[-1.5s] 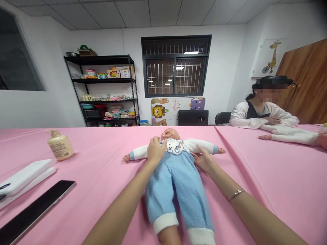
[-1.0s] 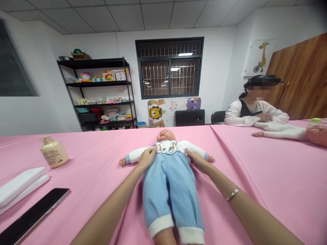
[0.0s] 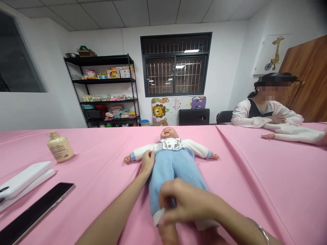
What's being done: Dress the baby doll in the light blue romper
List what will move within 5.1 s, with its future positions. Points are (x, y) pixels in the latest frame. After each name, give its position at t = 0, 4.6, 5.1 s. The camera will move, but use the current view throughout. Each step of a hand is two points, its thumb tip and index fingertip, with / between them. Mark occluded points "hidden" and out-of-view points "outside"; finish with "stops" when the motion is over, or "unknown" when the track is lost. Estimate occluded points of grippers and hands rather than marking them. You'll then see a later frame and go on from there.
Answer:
baby doll in light blue romper: (173, 162) (158, 155) (167, 155)
right hand: (160, 212)/(165, 203) (168, 135)/(171, 146) (165, 133)/(171, 123)

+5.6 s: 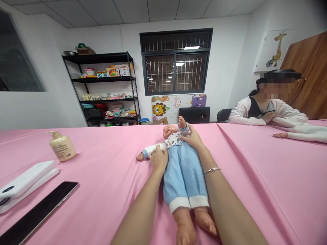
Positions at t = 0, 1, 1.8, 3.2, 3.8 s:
baby doll in light blue romper: (180, 158) (171, 155) stops
left hand: (166, 149)/(160, 147) (147, 150)/(144, 148) (153, 150)/(154, 151) (153, 153)/(155, 154) (153, 154)/(155, 154)
right hand: (180, 137)/(185, 124) (194, 147)/(199, 144) (191, 150)/(189, 150) (187, 152)/(187, 150) (188, 148)/(189, 147)

